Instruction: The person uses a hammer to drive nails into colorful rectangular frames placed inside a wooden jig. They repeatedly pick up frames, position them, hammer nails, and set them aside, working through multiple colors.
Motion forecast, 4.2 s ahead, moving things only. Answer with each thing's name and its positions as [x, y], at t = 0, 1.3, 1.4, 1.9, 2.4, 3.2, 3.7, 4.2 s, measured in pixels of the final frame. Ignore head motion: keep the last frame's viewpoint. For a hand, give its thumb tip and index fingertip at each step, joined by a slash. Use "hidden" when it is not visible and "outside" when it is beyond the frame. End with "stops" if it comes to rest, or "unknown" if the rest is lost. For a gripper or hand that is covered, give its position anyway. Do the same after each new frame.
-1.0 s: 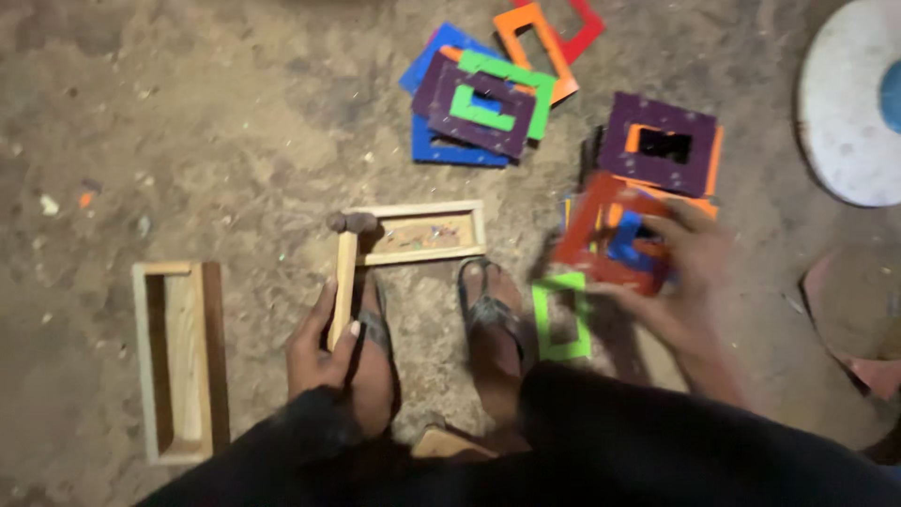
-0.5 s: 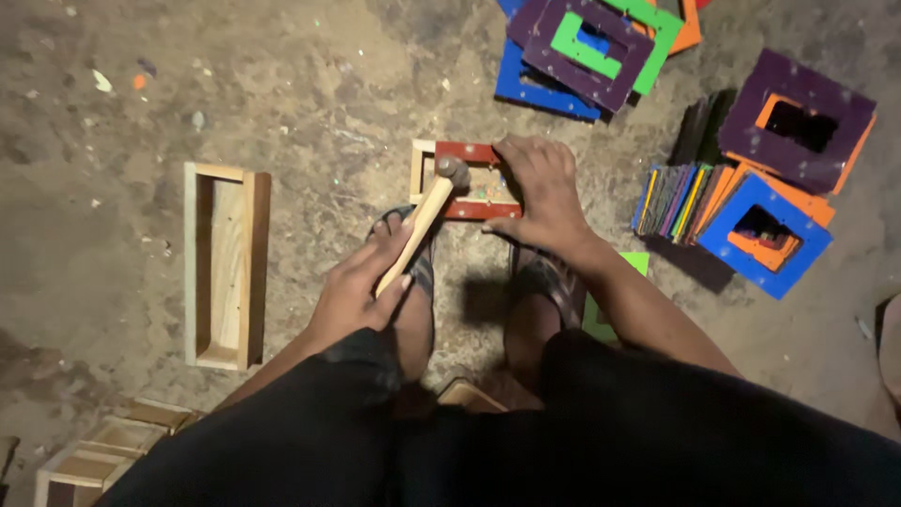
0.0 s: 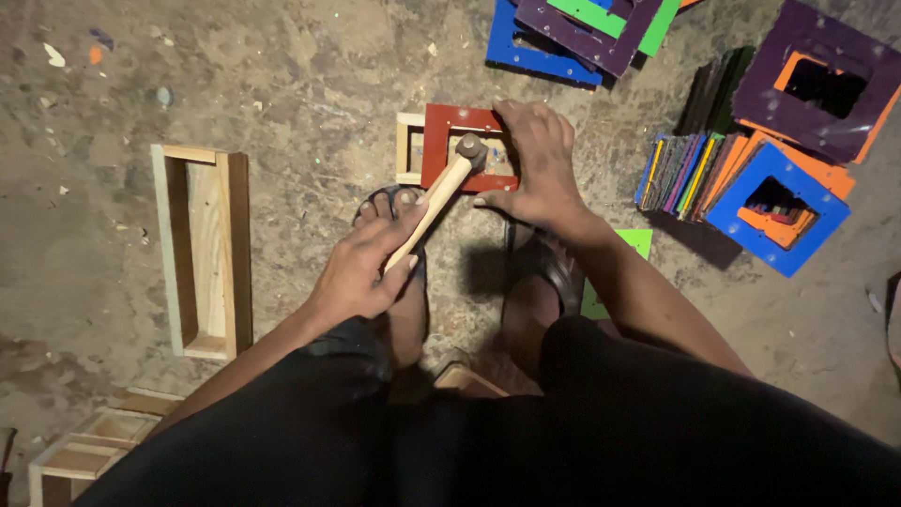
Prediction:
wooden-handled hammer: [439, 194] [430, 180] [429, 182] [442, 173] [445, 179] [423, 213] [400, 208] [425, 191]
dark red rectangular frame: [472, 148] [466, 143] [465, 146] [464, 138] [465, 139] outside stops
blue rectangular frame: [777, 208] [777, 208] [777, 208] [777, 208] [777, 208] [777, 208] [639, 204] [478, 146]
left hand: [404, 262]/[420, 203] [400, 252]/[412, 198] [397, 251]/[409, 198] [408, 239]/[424, 188] [411, 245]/[426, 196] [395, 273]/[402, 222] [384, 271]/[383, 218] [394, 261]/[406, 204]
right hand: [479, 202]/[502, 102] [467, 198]/[500, 100] [467, 201]/[500, 101] [464, 197]/[500, 95] [467, 198]/[500, 95] [710, 236]/[833, 142] [594, 249]/[659, 157] [465, 205]/[483, 110]

